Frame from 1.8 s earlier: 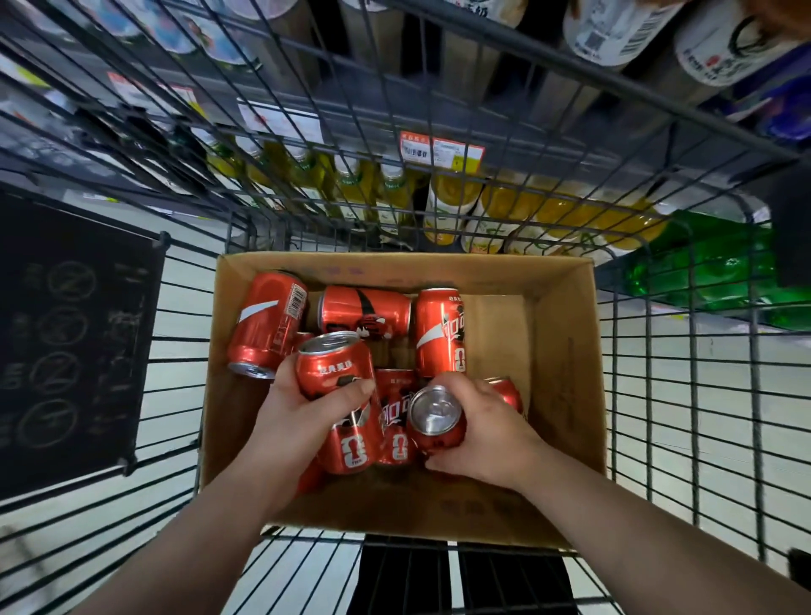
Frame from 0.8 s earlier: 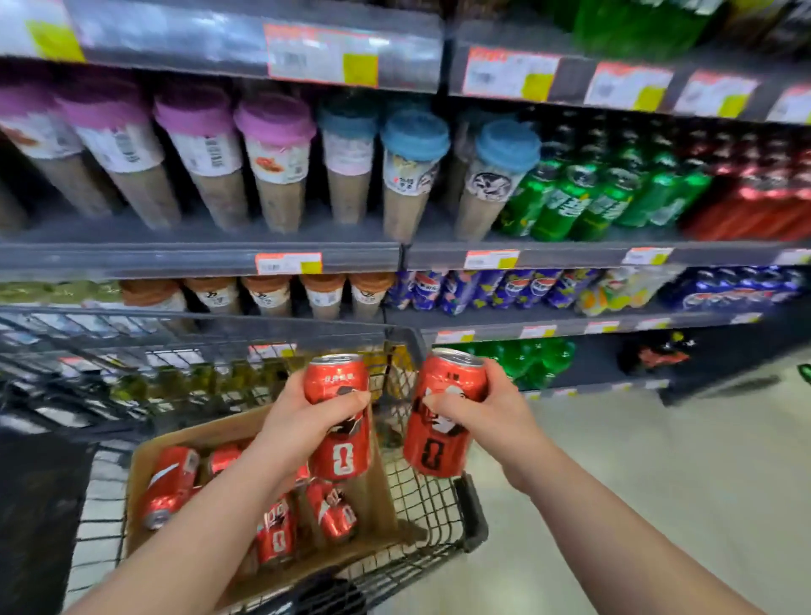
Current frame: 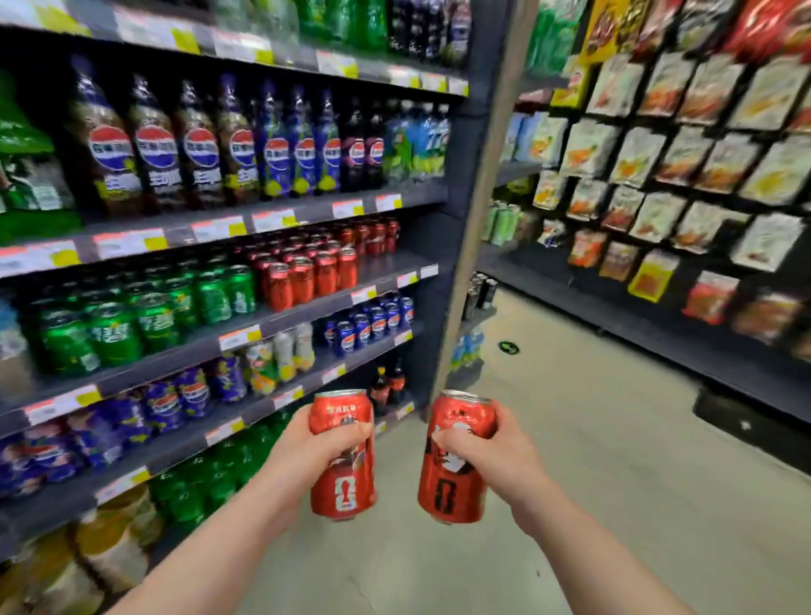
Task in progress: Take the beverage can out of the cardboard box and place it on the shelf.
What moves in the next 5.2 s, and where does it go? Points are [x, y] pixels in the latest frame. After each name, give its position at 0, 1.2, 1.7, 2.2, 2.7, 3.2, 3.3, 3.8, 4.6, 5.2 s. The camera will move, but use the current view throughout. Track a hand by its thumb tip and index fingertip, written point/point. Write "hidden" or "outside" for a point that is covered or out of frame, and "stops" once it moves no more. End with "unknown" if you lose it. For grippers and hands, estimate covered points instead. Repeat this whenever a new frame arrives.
red cola can: [342, 454] [460, 265] [436, 250] [391, 246] [392, 255] stops
red cola can: [456, 457] [518, 246] [469, 230] [397, 231] [372, 241] [367, 243] stops
left hand: [382, 434]/[360, 414] [476, 251]/[459, 252] [443, 237]/[427, 239] [399, 236]/[380, 239] [399, 248]/[381, 246] stops
right hand: [434, 436]/[455, 413] [502, 251]/[509, 244] [454, 236]/[455, 229] [385, 238]/[389, 229] [361, 252]/[362, 233] [361, 260]/[361, 241] stops

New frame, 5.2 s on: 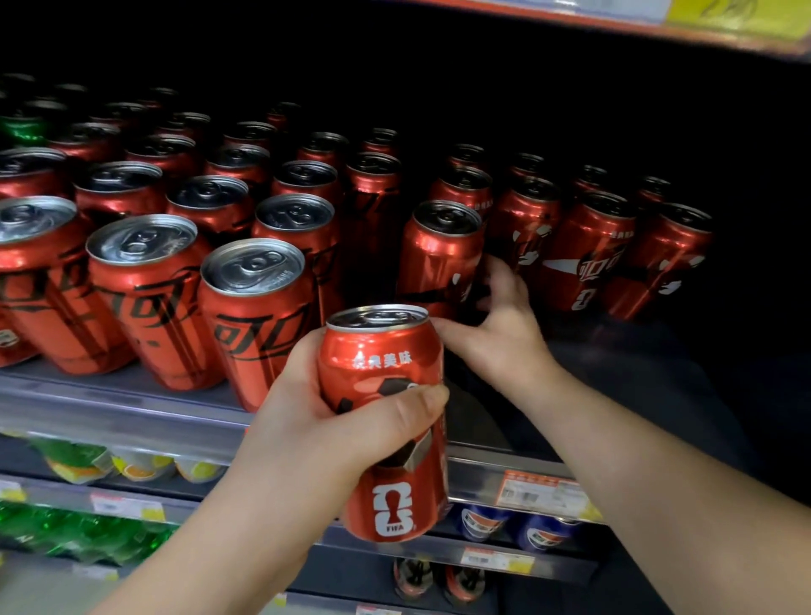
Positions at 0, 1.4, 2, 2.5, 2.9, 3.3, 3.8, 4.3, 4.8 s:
red cola can: [385, 422] [414, 349] [537, 316] [528, 280] [524, 273] [524, 274] [522, 273] [518, 283] [518, 283]
red cola can: [440, 259] [454, 248] [452, 265] stops
left hand: [451, 428]/[409, 325] [477, 403]/[432, 292] [593, 368]/[527, 262] [468, 379]/[419, 332] [467, 377]/[424, 329] [468, 376]/[424, 332] [467, 372]/[420, 338] outside/[358, 598] unknown
right hand: [419, 314]/[473, 243] [424, 317]/[461, 254] [508, 387]/[557, 292] [510, 320]/[543, 268] [513, 311]/[531, 259] [512, 311]/[531, 262] [538, 314]/[574, 268] outside/[662, 516] unknown

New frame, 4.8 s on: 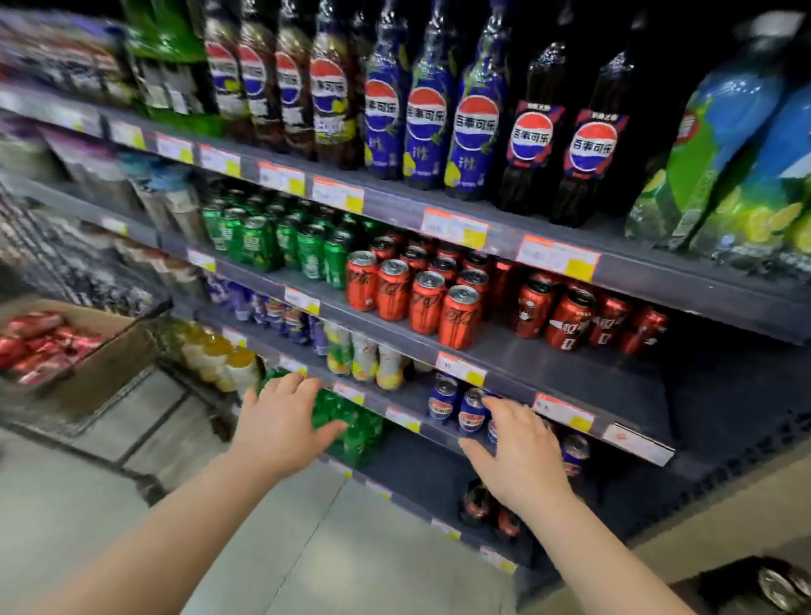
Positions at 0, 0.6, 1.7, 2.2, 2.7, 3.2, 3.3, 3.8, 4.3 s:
red cola can: hidden hidden [67, 383] [67, 383] [70, 382] [70, 351] [71, 347] [66, 338] [18, 272]
red cola can: hidden hidden [94, 351] [94, 351] [94, 351] [97, 350] [101, 351] [72, 329] outside
left hand: [349, 415]/[324, 373] outside outside [26, 318]/[39, 310] [46, 350]/[60, 343] [93, 352]/[89, 352] [100, 355]/[90, 353] [71, 330]/[78, 328] outside/[1, 247]
right hand: [460, 432]/[481, 391] [101, 376]/[147, 332] [72, 285]/[103, 273] [32, 338]/[60, 336] [49, 378]/[84, 386] [40, 350]/[81, 350] [44, 347]/[83, 346] [41, 340]/[77, 335] outside/[32, 268]

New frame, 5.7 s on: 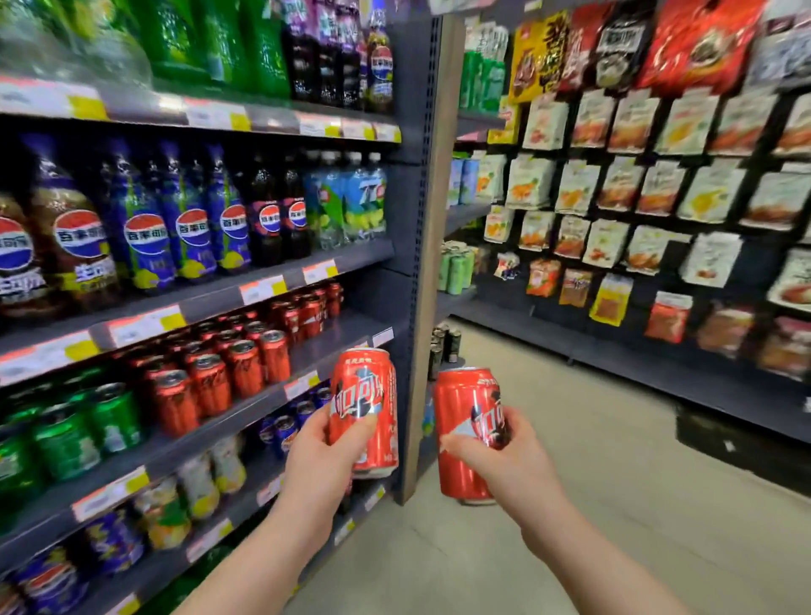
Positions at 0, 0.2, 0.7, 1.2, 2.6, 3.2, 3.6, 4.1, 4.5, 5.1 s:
red cola can: [470, 435] [447, 360] [391, 304] [399, 291] [332, 307] [338, 298] stops
red cola can: [364, 413] [370, 352] [341, 314] [366, 310] [325, 323] [336, 318] [338, 319] [356, 303] [349, 302] [347, 301]
left hand: [380, 416]/[366, 402] [384, 353]/[373, 345] [351, 318]/[338, 310] [372, 310]/[363, 307] [334, 324]/[315, 321] [348, 328]/[326, 316] [344, 339]/[321, 323] [317, 353]/[289, 353] stops
right hand: [437, 442]/[471, 418] [431, 370]/[450, 355] [378, 311]/[392, 305] [390, 296]/[394, 289] [332, 323]/[333, 308] [352, 323]/[346, 314] [338, 330]/[336, 315] [354, 313]/[354, 303] stops

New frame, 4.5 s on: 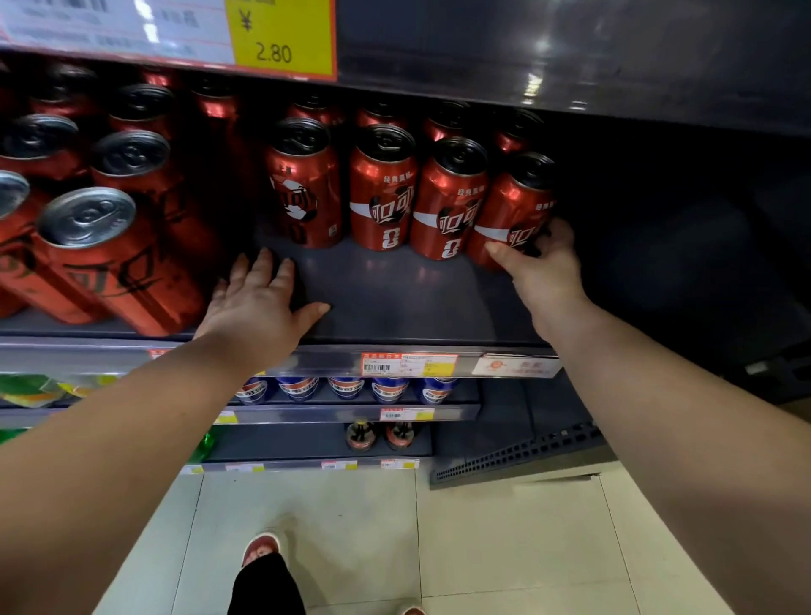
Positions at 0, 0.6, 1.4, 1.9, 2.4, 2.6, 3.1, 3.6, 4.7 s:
left hand: [323, 295]/[285, 249] [323, 296]/[286, 248] [292, 364]/[255, 321] outside unknown
right hand: [488, 242]/[535, 213] [489, 240]/[526, 216] [474, 354]/[507, 276] outside unknown

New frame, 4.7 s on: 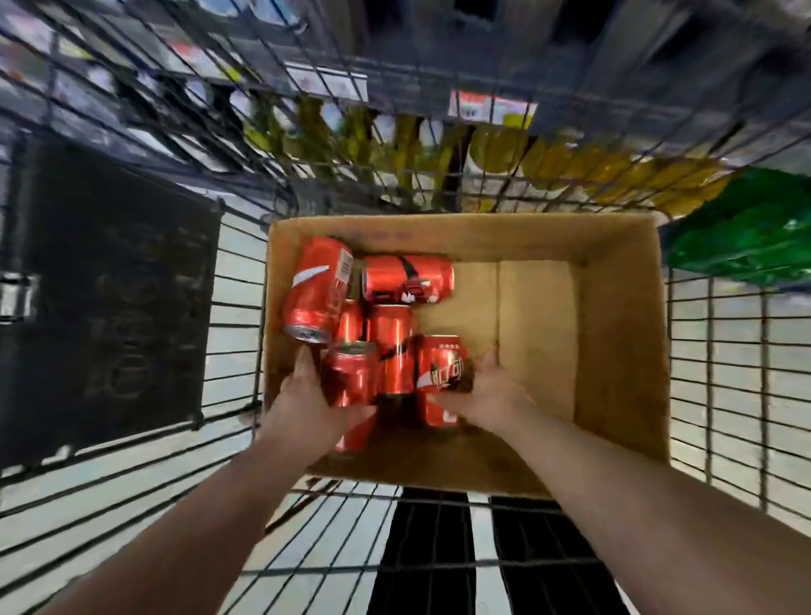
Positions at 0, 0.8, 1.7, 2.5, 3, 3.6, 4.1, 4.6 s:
red cola can: [441, 380] [539, 366] hidden hidden hidden hidden hidden hidden
red cola can: [351, 393] [390, 349] hidden hidden hidden hidden hidden hidden
left hand: [372, 407]/[308, 344] [436, 404]/[390, 339] unknown
right hand: [427, 394]/[467, 359] [500, 372]/[552, 341] unknown

